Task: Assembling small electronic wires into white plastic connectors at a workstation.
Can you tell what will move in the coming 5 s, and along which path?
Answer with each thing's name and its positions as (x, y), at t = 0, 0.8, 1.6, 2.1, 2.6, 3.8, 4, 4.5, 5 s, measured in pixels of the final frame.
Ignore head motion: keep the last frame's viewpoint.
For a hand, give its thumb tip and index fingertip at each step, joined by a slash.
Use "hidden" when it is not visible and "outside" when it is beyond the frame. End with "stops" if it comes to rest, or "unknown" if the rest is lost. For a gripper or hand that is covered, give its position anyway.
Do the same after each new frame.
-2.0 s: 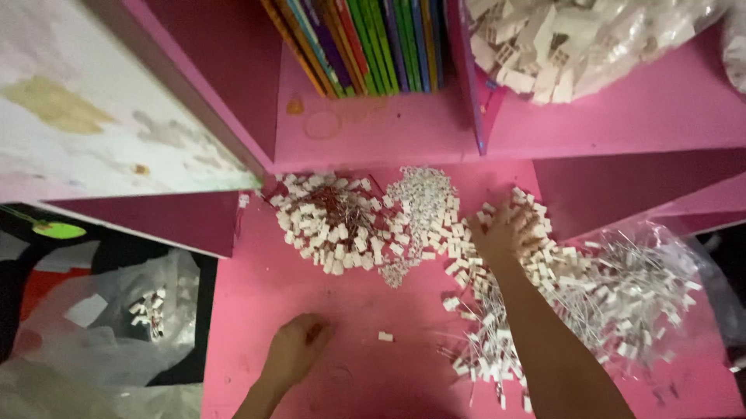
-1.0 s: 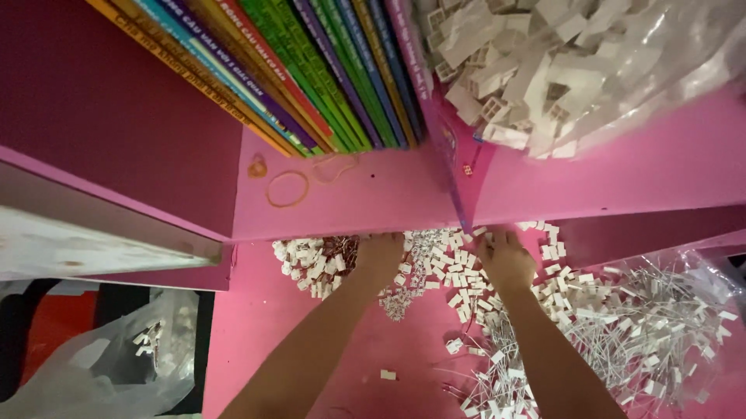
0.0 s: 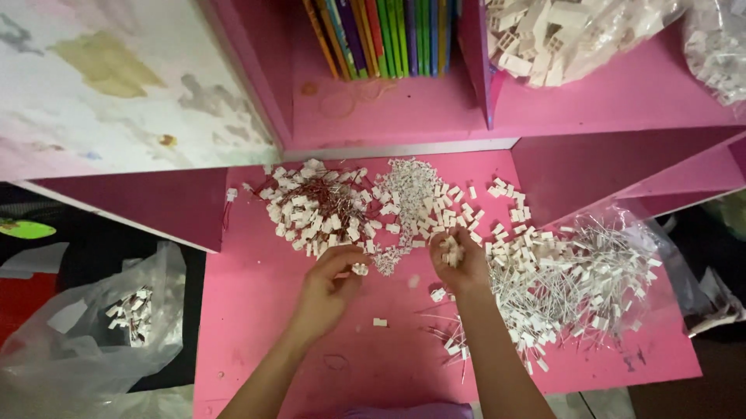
handful of white connector housings: (451, 250) (431, 334) (438, 356) (447, 345) (431, 356) (424, 351) (418, 350) (405, 364) (432, 367)
red wire with white plug: (358, 269) (387, 316) (368, 345) (378, 333) (365, 366) (356, 367) (356, 368) (360, 365) (382, 331)
left hand: (364, 281)/(372, 265) (373, 312)/(381, 296) (371, 315)/(379, 308) (392, 340)/(396, 338) (389, 334)/(393, 331) (376, 335)/(375, 339) (376, 335)/(375, 339) (379, 326)/(376, 336) (372, 331)/(368, 337)
right hand: (460, 229)/(453, 233) (399, 324)/(395, 329) (385, 362)/(380, 344) (410, 324)/(401, 318) (418, 318)/(406, 323) (429, 332)/(414, 328) (413, 328)/(398, 314) (400, 332)/(392, 337) (408, 341)/(389, 323)

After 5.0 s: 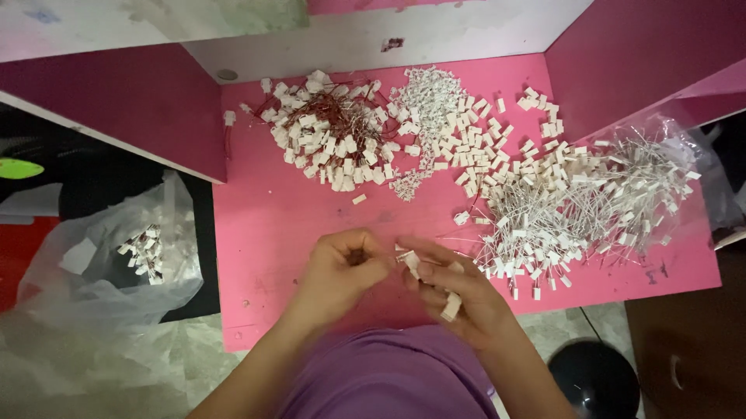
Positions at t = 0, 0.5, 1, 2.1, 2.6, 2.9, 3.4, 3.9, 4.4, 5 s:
handful of white connector housings: (449, 293) (462, 293) (443, 299) (463, 287) (479, 304) (479, 304) (485, 308) (483, 310) (449, 284) (475, 298)
red wire with white plug: (396, 260) (400, 268) (395, 270) (395, 253) (425, 295) (404, 274) (413, 270) (410, 291) (413, 280) (416, 264)
white connector housing: (411, 263) (424, 266) (411, 267) (439, 257) (446, 295) (449, 293) (454, 283) (453, 291) (418, 275) (440, 277)
pinch of tiny white clips: hidden hidden hidden hidden hidden hidden (424, 181) (413, 208) stops
left hand: (385, 261)/(381, 266) (389, 274)/(379, 277) (395, 270)/(384, 277) (415, 226)/(413, 228) (459, 114)/(454, 96) (462, 88)/(446, 97) (428, 210)/(422, 198) (372, 248)/(374, 237) (419, 257)/(421, 247) (435, 280)/(444, 267)
right hand: (424, 269)/(403, 252) (439, 256)/(415, 256) (422, 253)/(403, 259) (450, 253)/(433, 255) (471, 276)/(452, 283) (463, 285)/(450, 290) (465, 275)/(452, 281) (459, 280)/(451, 288) (427, 267)/(415, 266) (448, 271)/(444, 270)

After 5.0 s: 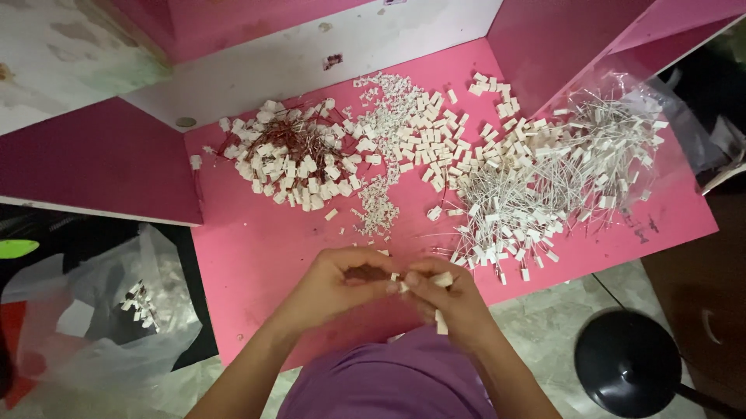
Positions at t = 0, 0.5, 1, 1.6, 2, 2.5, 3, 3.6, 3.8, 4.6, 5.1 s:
handful of white connector housings: (442, 300) (446, 292) (444, 292) (477, 317) (474, 289) (442, 303) (493, 280) (490, 288) (493, 282) (484, 276) (472, 275)
red wire with white plug: (375, 277) (375, 284) (412, 287) (444, 290) (420, 299) (367, 325) (433, 274) (431, 283) (434, 271) hidden hidden
white connector housing: (404, 285) (403, 278) (404, 284) (468, 296) (458, 273) (415, 303) (455, 270) (447, 280) (451, 270) (435, 268) (425, 272)
white wire with white plug: hidden hidden hidden (487, 258) (478, 259) (410, 245) (414, 260) (406, 270) (398, 275) (396, 271) (390, 290)
left hand: (391, 290)/(400, 275) (398, 288)/(401, 265) (401, 295)/(404, 280) (483, 249)/(489, 244) (450, 251)/(460, 242) (409, 244)/(422, 243) (421, 269)/(427, 265) (422, 274)/(425, 261) (420, 277)/(417, 266) (415, 275)/(422, 262) (413, 274)/(417, 262)
right hand: (411, 278)/(408, 278) (416, 270)/(422, 276) (410, 275)/(418, 282) (478, 283)/(468, 293) (471, 258)/(457, 264) (419, 283)/(404, 289) (464, 252)/(445, 246) (457, 264)/(439, 256) (470, 261)/(446, 263) (452, 258)/(434, 257) (436, 260)/(421, 261)

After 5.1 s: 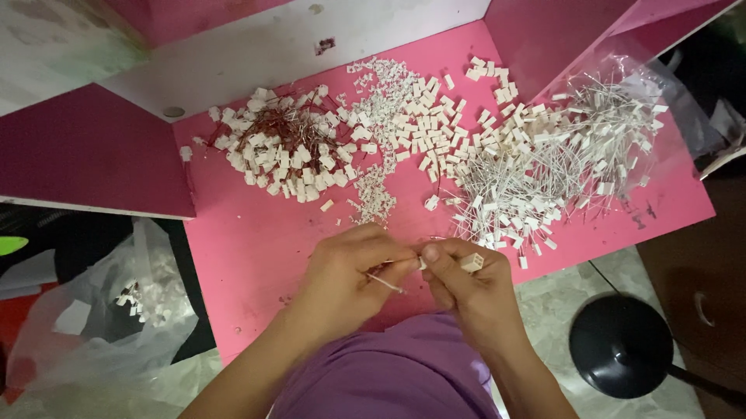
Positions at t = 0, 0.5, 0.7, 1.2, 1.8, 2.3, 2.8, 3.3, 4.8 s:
handful of white connector housings: (470, 265) (472, 265) (478, 264) (481, 264) (475, 263) (465, 261) (458, 254) (458, 249) (429, 259)
red wire with white plug: hidden hidden (411, 257) (412, 259) hidden hidden (393, 266) (407, 245) (294, 261)
white connector housing: (422, 263) (422, 259) (434, 255) (436, 256) (420, 257) (418, 255) (429, 258) (423, 246) (316, 251)
white wire with white plug: (386, 282) (379, 254) (391, 257) (394, 259) (387, 264) (388, 269) (389, 273) (405, 248) (291, 267)
left hand: (409, 265)/(413, 253) (404, 261)/(407, 249) (397, 268)/(396, 256) (396, 269)/(391, 262) (403, 268)/(395, 261) (406, 263)/(404, 257) (382, 231)/(379, 223) (405, 240)/(410, 226) (315, 256)/(310, 258)
right hand: (433, 251)/(418, 252) (442, 251)/(424, 252) (452, 244)/(432, 246) (456, 244)/(435, 246) (442, 249)/(421, 248) (431, 243)/(411, 249) (433, 243)/(433, 264) (435, 235)/(426, 242) (402, 258)/(403, 262)

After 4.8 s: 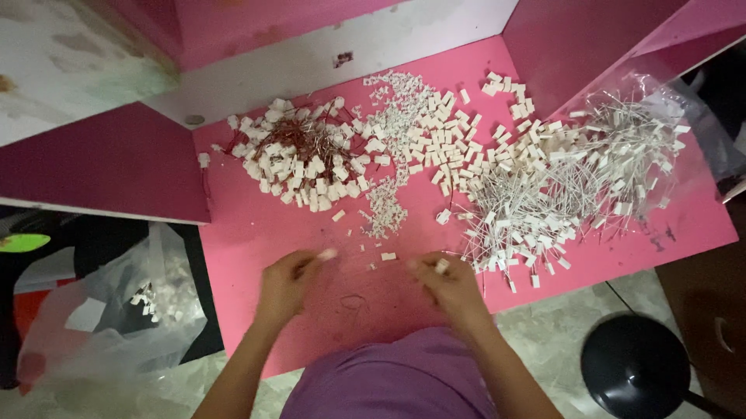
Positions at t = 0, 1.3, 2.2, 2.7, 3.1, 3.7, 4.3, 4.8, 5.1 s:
handful of white connector housings: (441, 268) (433, 274) (492, 272) (451, 273) (448, 280) (455, 285) (436, 284) (457, 286) (461, 301)
red wire with white plug: (305, 263) (260, 281) stops
white connector housing: (328, 254) (298, 270) stops
white wire with white plug: (302, 269) (251, 289) stops
red wire with white plug: hidden (399, 225) (390, 312) (376, 299) (363, 305) (363, 319) (362, 320) (419, 291) (423, 284)
white connector housing: hidden hidden hidden hidden hidden (446, 273) (430, 273) (446, 255) (444, 264)
left hand: (327, 259)/(321, 260) (393, 230)/(401, 216) (433, 272)/(434, 277) (407, 258)/(413, 260) (396, 270)/(395, 277) (401, 288)/(397, 296) (402, 291)/(396, 300) (413, 307)/(407, 303) (416, 300)/(408, 297)
right hand: (414, 265)/(414, 269) (411, 240)/(400, 229) (456, 254)/(441, 252) (459, 232)/(434, 219) (444, 250)/(418, 249) (450, 275)/(440, 267) (421, 293)/(406, 262) (449, 261)/(427, 236) (449, 263)/(434, 263)

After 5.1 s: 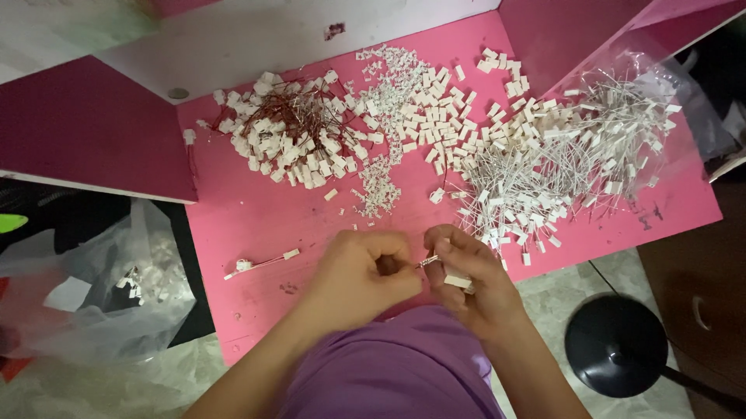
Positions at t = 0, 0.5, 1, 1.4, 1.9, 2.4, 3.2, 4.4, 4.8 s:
handful of white connector housings: (457, 282) (443, 276) (430, 278) (427, 272) (430, 268) (448, 257) (417, 256) (426, 262) (430, 254)
red wire with white plug: (420, 264) (410, 258) (410, 255) (405, 251) (402, 244) (396, 244) (365, 262) (371, 267) (366, 260)
white connector housing: (439, 244) (426, 254) (417, 253) (413, 252) (416, 243) (436, 241) (401, 243) (408, 248) (413, 236)
left hand: (412, 281)/(404, 278) (412, 271)/(396, 269) (407, 263)/(400, 269) (402, 260)/(398, 264) (401, 249)/(404, 255) (345, 206)/(347, 199) (386, 229)/(394, 209) (395, 230)/(405, 215) (402, 225)/(410, 212)
right hand: (445, 243)/(429, 245) (437, 239)/(423, 245) (426, 238)/(414, 246) (424, 245)/(409, 246) (433, 237)/(415, 236) (445, 232)/(433, 236) (404, 230)/(393, 230) (408, 231)/(401, 243) (417, 222)/(406, 225)

